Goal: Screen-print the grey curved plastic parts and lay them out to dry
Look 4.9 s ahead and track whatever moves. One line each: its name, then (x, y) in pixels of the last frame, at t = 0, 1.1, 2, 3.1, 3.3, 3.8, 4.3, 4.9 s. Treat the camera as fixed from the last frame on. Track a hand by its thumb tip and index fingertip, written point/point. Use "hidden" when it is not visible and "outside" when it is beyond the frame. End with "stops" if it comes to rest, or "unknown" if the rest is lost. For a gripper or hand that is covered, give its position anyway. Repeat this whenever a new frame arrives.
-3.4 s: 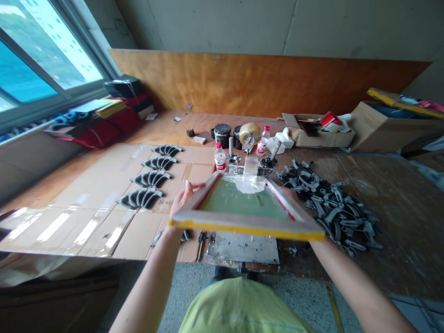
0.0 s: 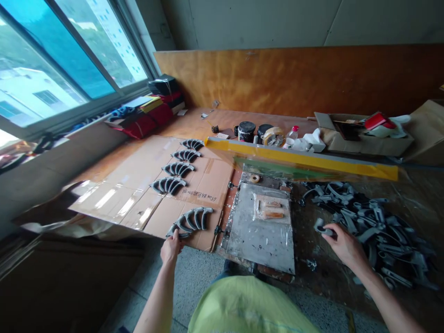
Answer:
screen-printing frame with green mesh: (295, 163) (295, 163) hidden (256, 223) (256, 223) (262, 219) (280, 161) (280, 161)
small squeegee: (270, 170) (270, 170) (270, 170) (275, 203) (268, 209) (272, 172) stops
nested bunch of grey curved parts: (194, 220) (156, 202) (159, 207) stops
grey curved plastic part: (173, 230) (142, 204) stops
grey curved plastic part: (324, 228) (269, 209) hidden hidden hidden hidden (269, 206) (233, 211)
left hand: (177, 229)/(179, 240) (166, 211)/(159, 209) unknown
right hand: (324, 236)/(322, 232) (275, 211)/(272, 208) (299, 196)/(295, 189) (277, 207)/(273, 210) (273, 209)/(267, 211) (287, 174)/(289, 161) (275, 210)/(274, 202) unknown

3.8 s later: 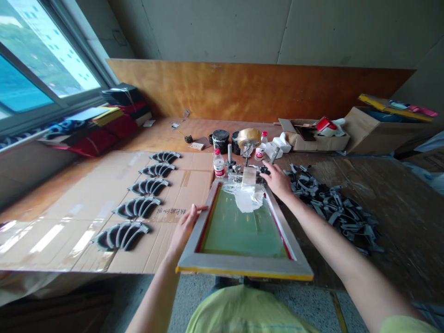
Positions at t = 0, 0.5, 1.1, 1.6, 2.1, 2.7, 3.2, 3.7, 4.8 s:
screen-printing frame with green mesh: (243, 227) (250, 170) (250, 170) (250, 170) (247, 220) (240, 229) (240, 232) (241, 232) (243, 168)
small squeegee: (249, 178) (249, 178) (249, 178) (249, 178) (249, 178) (249, 199) (247, 208) (248, 181) hidden
grey curved plastic part: hidden (251, 210) (221, 222) (183, 237) stops
grey curved plastic part: hidden hidden hidden (257, 211) hidden hidden hidden hidden (161, 251)
left hand: (198, 206)/(206, 207) (208, 191)/(214, 191) unknown
right hand: (263, 176)/(263, 165) (256, 213)/(255, 205) unknown

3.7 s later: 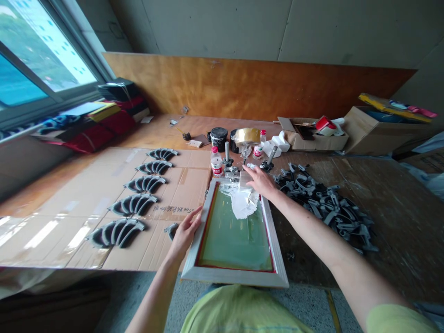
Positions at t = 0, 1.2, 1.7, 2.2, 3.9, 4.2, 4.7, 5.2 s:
screen-printing frame with green mesh: (237, 230) (238, 166) (238, 166) (239, 223) (245, 192) (246, 166) stops
grey curved plastic part: hidden (157, 248) (170, 238) stops
grey curved plastic part: hidden hidden (244, 211) hidden (249, 209) (248, 208) (166, 240) (159, 244)
left hand: (201, 215)/(202, 210) (161, 246)/(165, 257) (185, 195)/(187, 199) (193, 207)/(201, 208) (186, 174)/(201, 180) (188, 173)/(201, 174) (176, 240)/(182, 248) (168, 241)/(165, 253)
right hand: (250, 182)/(245, 166) (318, 232)/(311, 235) (257, 216)/(252, 213) (271, 197)/(270, 194) (265, 194)/(264, 193) (254, 213)/(252, 208) (292, 241)/(282, 232) (288, 211)/(288, 211)

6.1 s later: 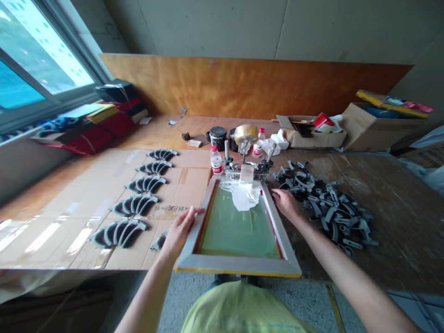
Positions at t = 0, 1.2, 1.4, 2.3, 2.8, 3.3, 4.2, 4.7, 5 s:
screen-printing frame with green mesh: (238, 225) (237, 227) (238, 228) (260, 164) (260, 164) (260, 164) (244, 208) (238, 228) (237, 227)
small squeegee: (246, 174) (246, 194) (247, 178) hidden hidden hidden (247, 170) (245, 191) (252, 206)
grey curved plastic part: hidden hidden hidden (220, 238) (185, 243) (155, 246) stops
grey curved plastic part: hidden hidden hidden hidden (299, 197) (288, 199) hidden hidden hidden
left hand: (197, 209)/(204, 208) (206, 224)/(204, 218) (200, 217)/(201, 211) (222, 233)/(225, 240) unknown
right hand: (270, 194)/(266, 188) (250, 199)/(243, 192) (248, 182)/(245, 166) (234, 241)/(233, 239) (294, 197)/(296, 195) (286, 204)/(289, 200) (263, 195)/(261, 193) (247, 194)/(245, 194) (258, 206)/(252, 211)

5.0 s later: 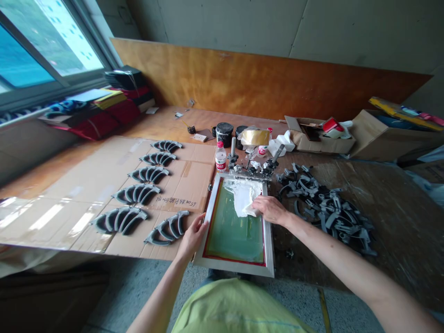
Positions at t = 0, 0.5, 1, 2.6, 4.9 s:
screen-printing frame with green mesh: (237, 225) (236, 226) (251, 187) (270, 167) (270, 167)
small squeegee: (254, 206) (249, 195) (253, 166) stops
grey curved plastic part: hidden hidden (251, 206) (147, 249) (182, 150)
grey curved plastic part: hidden hidden hidden (295, 206) (263, 206)
left hand: (208, 221)/(207, 216) (207, 220)/(205, 214) (191, 168)/(205, 173) (150, 245)/(153, 256) (199, 182)/(199, 182)
right hand: (260, 206)/(254, 211) (250, 200)/(246, 193) (269, 190)/(269, 190) (292, 206)/(294, 202) (267, 204)/(265, 201)

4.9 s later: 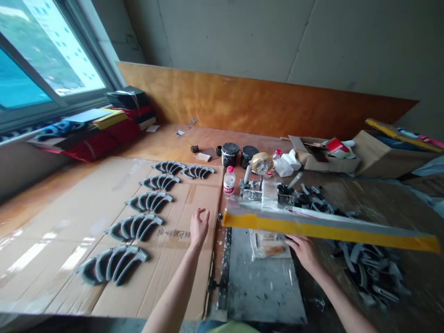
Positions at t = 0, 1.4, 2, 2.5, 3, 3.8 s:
screen-printing frame with green mesh: (319, 222) (257, 265) (256, 264) (254, 264) (268, 218) (224, 186)
small squeegee: (269, 192) (265, 212) (274, 243) (269, 232) (265, 192) hidden
grey curved plastic part: (281, 238) hidden hidden hidden (268, 238) (203, 251)
left hand: (208, 211)/(206, 211) (226, 257)/(220, 244) (227, 258)/(221, 246) (227, 258)/(221, 245) (220, 214)/(226, 215) (211, 256)/(210, 265)
right hand: (286, 237)/(282, 232) (267, 218)/(265, 213) (281, 244)/(273, 249) (271, 236)/(264, 231) (288, 223)/(286, 217) (328, 254)/(322, 250)

